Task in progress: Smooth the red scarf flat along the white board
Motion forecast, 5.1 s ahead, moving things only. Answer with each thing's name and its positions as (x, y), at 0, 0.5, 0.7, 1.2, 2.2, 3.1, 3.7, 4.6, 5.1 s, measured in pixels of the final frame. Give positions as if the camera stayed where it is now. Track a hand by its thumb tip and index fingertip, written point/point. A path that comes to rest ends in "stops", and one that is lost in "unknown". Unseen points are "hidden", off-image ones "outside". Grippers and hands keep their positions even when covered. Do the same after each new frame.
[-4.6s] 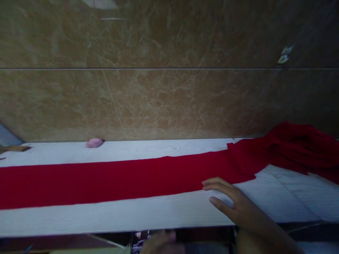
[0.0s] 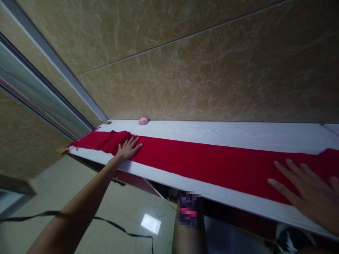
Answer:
right hand: (289, 192)/(265, 171) (279, 183)/(268, 181) (275, 182)/(269, 175) (269, 178)/(273, 161) (278, 167)/(280, 153) (278, 165)/(282, 154) (280, 167)/(283, 156) (277, 167)/(280, 155) (277, 167)/(279, 155)

